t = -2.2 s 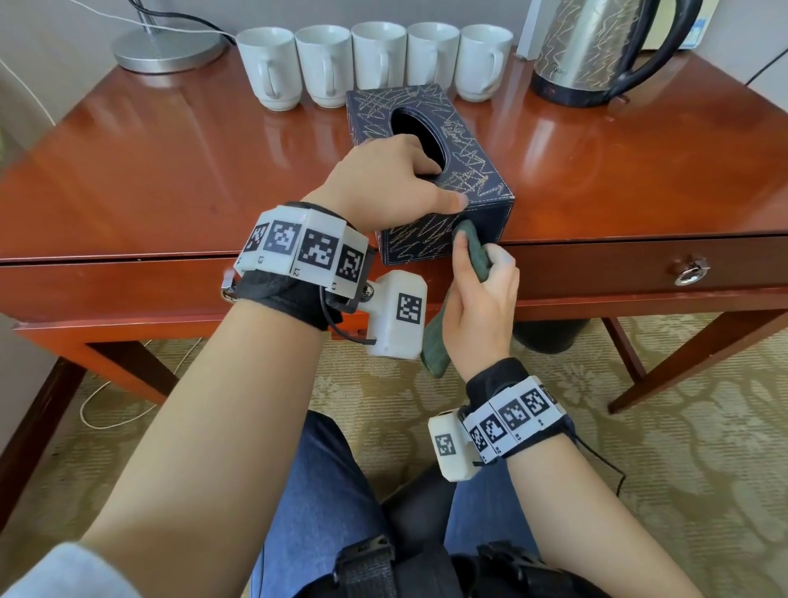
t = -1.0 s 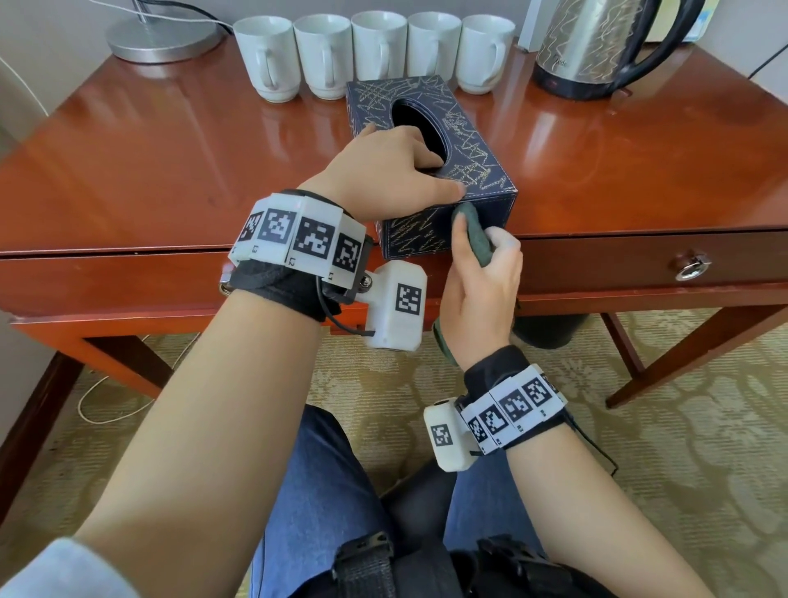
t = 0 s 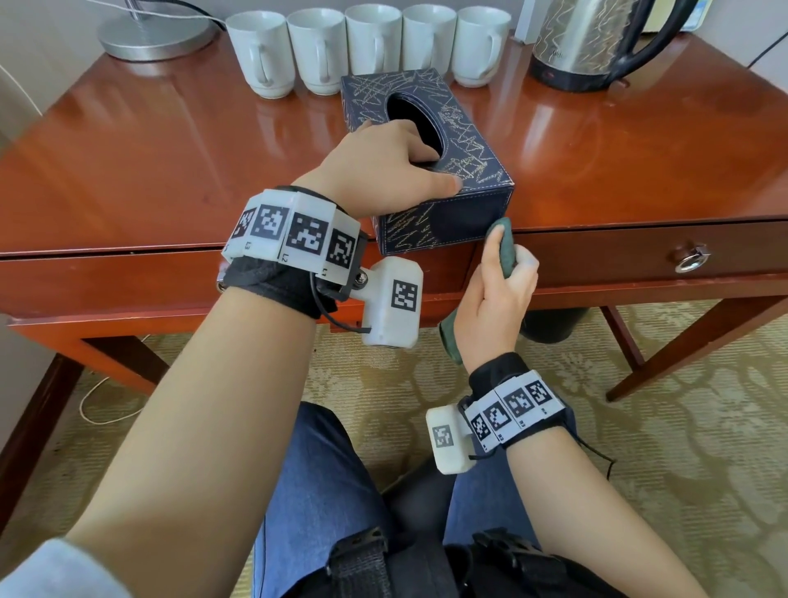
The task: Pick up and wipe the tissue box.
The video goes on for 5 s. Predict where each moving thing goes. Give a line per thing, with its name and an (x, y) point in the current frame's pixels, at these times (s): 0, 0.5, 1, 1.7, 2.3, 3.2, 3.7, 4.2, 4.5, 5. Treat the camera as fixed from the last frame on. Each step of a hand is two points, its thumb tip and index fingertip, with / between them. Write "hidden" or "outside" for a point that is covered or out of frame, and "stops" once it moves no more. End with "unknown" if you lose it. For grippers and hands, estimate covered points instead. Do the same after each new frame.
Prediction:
dark blue patterned tissue box: (431, 152) (431, 152) (432, 153) (393, 150) (389, 154) (389, 153) (390, 153) (390, 153) stops
green cloth: (474, 290) (470, 304) (451, 298) (477, 270) (456, 272) (444, 292) (441, 297) (445, 303) (432, 312) (436, 310)
left hand: (462, 170)/(437, 160) (463, 172)/(439, 155) (465, 172)/(440, 155) (479, 132)/(419, 170) (446, 203)/(430, 159) (439, 199)/(427, 143) (439, 198)/(427, 146) (440, 196)/(427, 145) (438, 198)/(429, 147) (448, 192)/(424, 144)
right hand: (485, 273)/(496, 224) (487, 277)/(499, 233) (473, 273)/(475, 220) (500, 235)/(494, 186) (475, 241)/(483, 183) (463, 261)/(464, 206) (459, 266)/(461, 210) (463, 270)/(462, 220) (447, 287)/(440, 242) (454, 280)/(449, 234)

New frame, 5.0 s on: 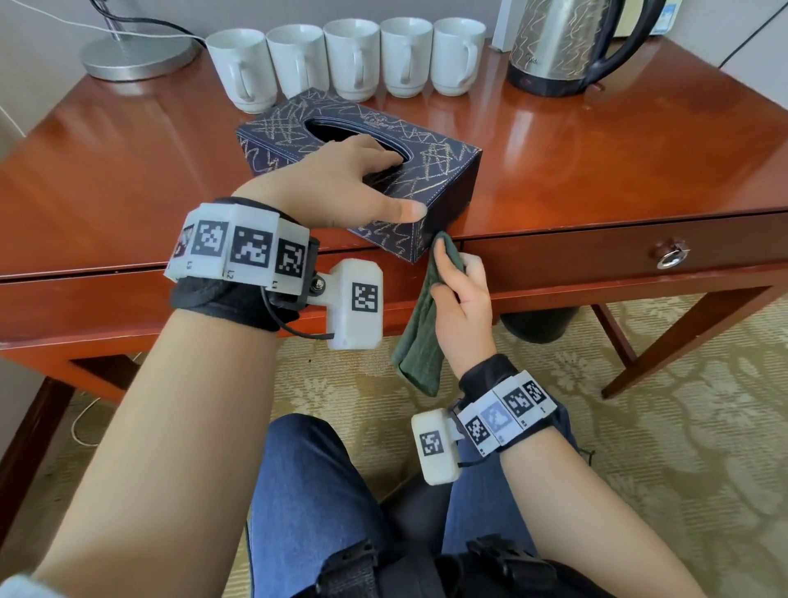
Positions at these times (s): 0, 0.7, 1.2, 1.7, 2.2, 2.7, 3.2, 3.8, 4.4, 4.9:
dark blue patterned tissue box: (363, 164) (357, 162) (357, 162) (356, 162) (356, 162) (356, 162) (361, 183) stops
green cloth: (424, 316) (435, 279) (430, 280) (423, 292) (417, 308) (419, 310) (474, 279) (462, 269) (444, 285) (441, 284)
left hand: (427, 200)/(403, 154) (428, 191)/(405, 151) (426, 194)/(405, 158) (425, 194)/(399, 173) (427, 191)/(408, 151) (433, 197)/(405, 157) (497, 174)/(433, 176) (437, 179)/(382, 200) (433, 172)/(391, 187) (435, 173)/(383, 193)
right hand: (440, 286)/(433, 241) (454, 241)/(455, 189) (447, 247)/(444, 193) (436, 263)/(441, 208) (431, 277)/(442, 225) (434, 282)/(446, 231) (481, 264)/(499, 213) (476, 246)/(497, 188) (455, 258)/(486, 205) (456, 257)/(488, 208)

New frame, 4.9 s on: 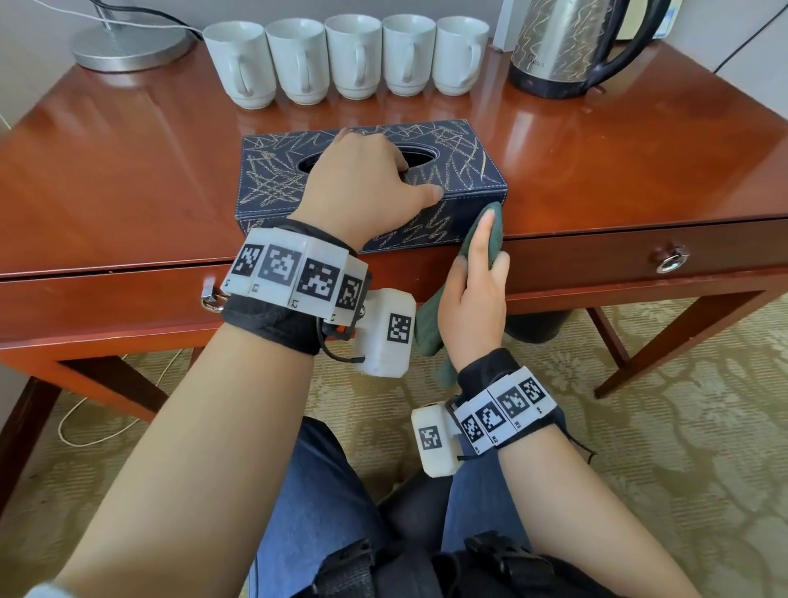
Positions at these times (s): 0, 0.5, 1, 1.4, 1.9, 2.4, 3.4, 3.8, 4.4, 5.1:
green cloth: (446, 287) (453, 282) (447, 302) (446, 300) (429, 310) (432, 291) (422, 289) (428, 286) (431, 308) (410, 298)
left hand: (443, 175)/(390, 195) (442, 179)/(391, 198) (442, 182)/(392, 200) (440, 180)/(392, 199) (442, 177)/(397, 195) (442, 178)/(395, 197) (405, 177)/(373, 190) (407, 181)/(370, 190) (408, 185)/(360, 214) (412, 182)/(369, 203)
right hand: (461, 260)/(494, 212) (469, 262)/(500, 211) (453, 280)/(483, 235) (462, 275)/(493, 228) (437, 286)/(460, 234) (423, 292)/(432, 240) (428, 278)/(431, 220) (433, 275)/(445, 215) (440, 289)/(458, 235) (401, 301)/(406, 247)

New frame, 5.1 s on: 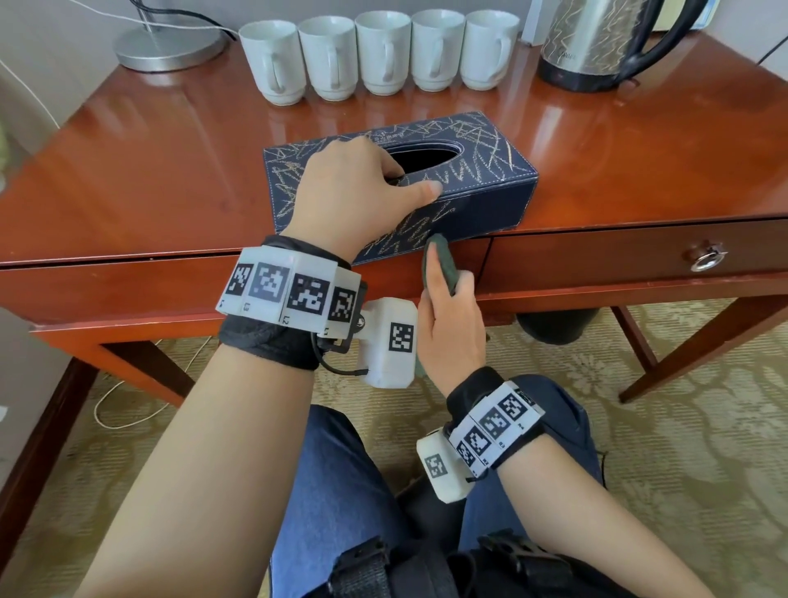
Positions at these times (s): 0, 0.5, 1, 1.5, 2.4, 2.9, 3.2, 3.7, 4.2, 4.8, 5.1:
green cloth: (435, 290) (441, 273) (444, 271) (445, 283) (435, 295) (429, 297) (431, 295) (432, 288) (435, 283) (434, 279) (415, 308)
left hand: (441, 173)/(397, 194) (443, 173)/(399, 194) (442, 175)/(396, 190) (422, 168)/(394, 182) (425, 177)/(395, 163) (426, 176)/(393, 163) (426, 177)/(394, 165) (426, 174)/(393, 165) (427, 176)/(392, 167) (430, 180)/(393, 181) (402, 160)/(377, 180)
right hand: (426, 293)/(432, 239) (437, 274)/(441, 219) (450, 263)/(456, 206) (455, 267)/(477, 208) (441, 274)/(454, 217) (421, 286)/(441, 230) (429, 277)/(446, 220) (437, 268)/(454, 210) (441, 261)/(467, 203) (429, 270)/(457, 209) (417, 280)/(442, 221)

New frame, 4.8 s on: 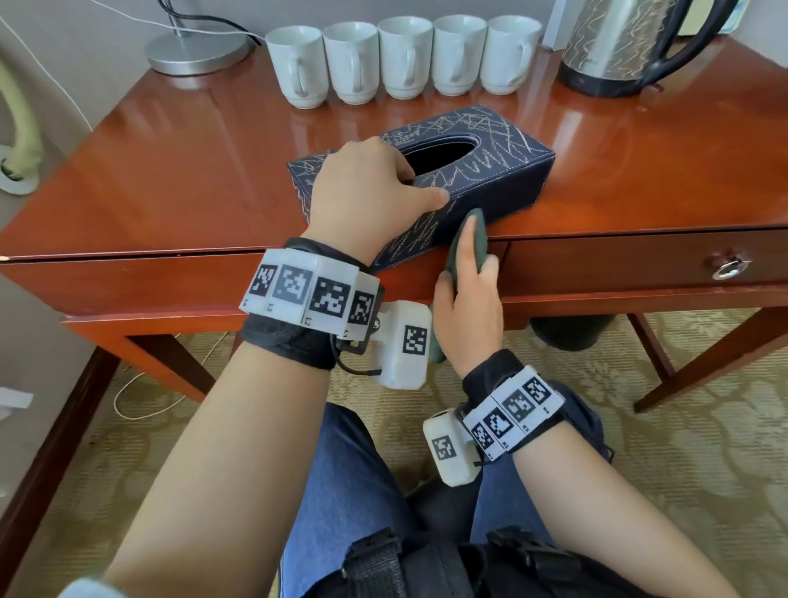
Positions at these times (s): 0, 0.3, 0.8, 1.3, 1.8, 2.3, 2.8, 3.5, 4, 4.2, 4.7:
dark blue patterned tissue box: (422, 179) (417, 179) (417, 176) (416, 176) (416, 179) (416, 177) (416, 178) (417, 178) (416, 178) (414, 176) (402, 170)
green cloth: (451, 281) (432, 310) (436, 282) (440, 291) (432, 315) (424, 297) (422, 310) (419, 280) (429, 277) (427, 285) (436, 284)
left hand: (451, 184)/(414, 184) (425, 164)/(398, 183) (426, 178)/(408, 166) (425, 180)/(406, 173) (420, 183)/(399, 167) (422, 181)/(404, 169) (423, 180)/(404, 184) (421, 179)/(407, 167) (420, 181)/(406, 177) (424, 185)/(402, 169) (358, 254)/(378, 162)
right hand: (446, 272)/(476, 212) (434, 281)/(461, 223) (442, 261)/(466, 200) (445, 269)/(468, 206) (431, 288)/(454, 231) (421, 280)/(434, 216) (424, 283)/(445, 223) (415, 278)/(427, 211) (432, 269)/(456, 203) (437, 262)/(458, 194) (441, 250)/(466, 184)

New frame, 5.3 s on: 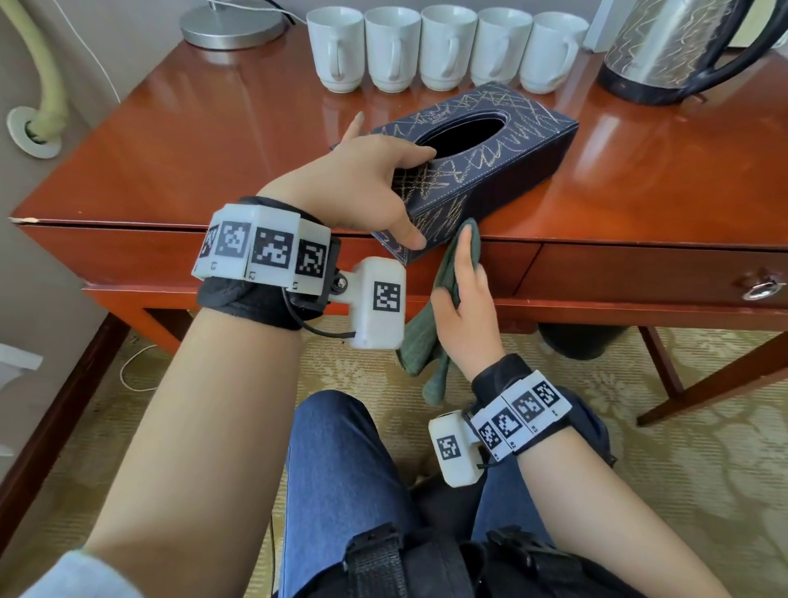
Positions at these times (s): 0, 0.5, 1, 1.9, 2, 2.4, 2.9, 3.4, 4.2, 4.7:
green cloth: (436, 312) (430, 292) (432, 290) (450, 288) (449, 286) (410, 326) (416, 306) (425, 284) (436, 278) (426, 296)
left hand: (425, 237)/(432, 144) (424, 238)/(435, 144) (423, 239)/(435, 150) (417, 239)/(437, 153) (408, 238)/(431, 154) (427, 229)/(431, 151) (431, 226)/(433, 146) (424, 232)/(435, 142) (430, 218)/(439, 143) (430, 221)/(439, 144)
right hand: (437, 284)/(466, 218) (433, 277)/(464, 212) (439, 271)/(469, 198) (468, 245)/(508, 173) (464, 251)/(503, 178) (412, 307)/(441, 235) (418, 296)/(448, 226) (432, 274)/(452, 200) (439, 261)/(469, 181) (429, 288)/(441, 216)

